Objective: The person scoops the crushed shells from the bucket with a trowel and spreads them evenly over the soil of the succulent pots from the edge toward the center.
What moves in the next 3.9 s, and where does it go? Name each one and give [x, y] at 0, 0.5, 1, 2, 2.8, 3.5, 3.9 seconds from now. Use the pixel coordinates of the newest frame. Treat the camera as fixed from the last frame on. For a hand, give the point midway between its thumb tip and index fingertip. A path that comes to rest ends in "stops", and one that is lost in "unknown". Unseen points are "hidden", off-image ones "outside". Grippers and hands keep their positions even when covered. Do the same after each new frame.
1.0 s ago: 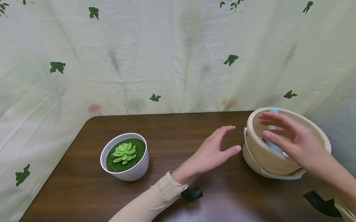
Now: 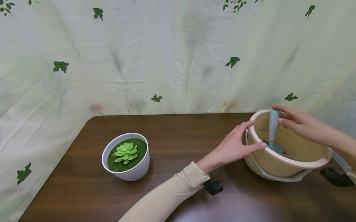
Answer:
light blue trowel: [273, 134] [275, 135] [283, 137] [287, 135] [279, 138] [280, 135] [284, 133]
right hand: [268, 113] [270, 115] [279, 119] [286, 117] [274, 120] [285, 119] [293, 114]

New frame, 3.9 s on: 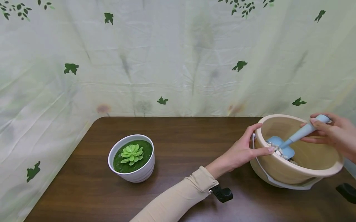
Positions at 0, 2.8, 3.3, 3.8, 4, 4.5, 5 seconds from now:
light blue trowel: [293, 139] [296, 127] [285, 126] [273, 124] [268, 124] [253, 127] [238, 130]
scoopful of crushed shells: [276, 149] [270, 126] [258, 124] [245, 123] [241, 124] [227, 128] [213, 133]
left hand: [261, 136] [228, 157] [211, 166] [185, 178] [174, 186] [144, 195] [110, 191]
right hand: [302, 119] [329, 121] unknown

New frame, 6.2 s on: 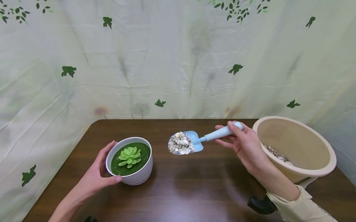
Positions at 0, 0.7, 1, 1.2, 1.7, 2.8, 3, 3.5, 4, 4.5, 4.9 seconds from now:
light blue trowel: [204, 139] [193, 137] [184, 135] [180, 135] [173, 134] [171, 130] [170, 130] [167, 129] stops
scoopful of crushed shells: [180, 143] [171, 141] [164, 139] [160, 138] [153, 138] [152, 135] [151, 135] stops
right hand: [224, 125] [211, 125] [202, 124] [197, 123] [188, 123] [184, 119] [183, 119] [181, 119] stops

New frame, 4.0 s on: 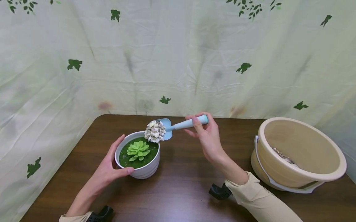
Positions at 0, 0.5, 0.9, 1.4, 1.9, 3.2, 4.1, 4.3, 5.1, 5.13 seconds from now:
light blue trowel: [174, 127] [173, 127] [173, 127] [175, 127] [176, 127] [177, 128] [180, 129] [181, 129] [178, 128] [178, 128]
scoopful of crushed shells: [155, 131] [154, 131] [154, 132] [157, 132] [157, 132] [158, 134] stops
right hand: [188, 118] [187, 118] [187, 118] [189, 118] [188, 118] [190, 120] [194, 122] [194, 121] [191, 120] [190, 120]

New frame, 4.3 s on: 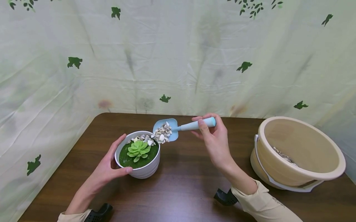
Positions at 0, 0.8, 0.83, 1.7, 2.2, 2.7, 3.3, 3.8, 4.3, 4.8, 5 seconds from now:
scoopful of crushed shells: [161, 134] [159, 133] [159, 133] [157, 133] [159, 134] [158, 134] [157, 135] [157, 139] stops

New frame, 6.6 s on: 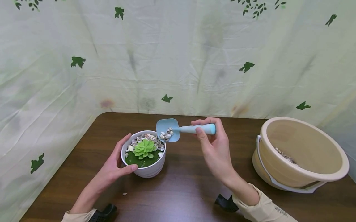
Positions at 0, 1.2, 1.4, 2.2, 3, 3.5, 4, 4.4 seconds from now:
light blue trowel: [182, 129] [183, 130] [183, 130] [182, 130] [180, 131] [180, 132] [180, 131] [191, 128]
right hand: [193, 127] [193, 129] [193, 129] [191, 131] [189, 134] [191, 136] [195, 132] [207, 124]

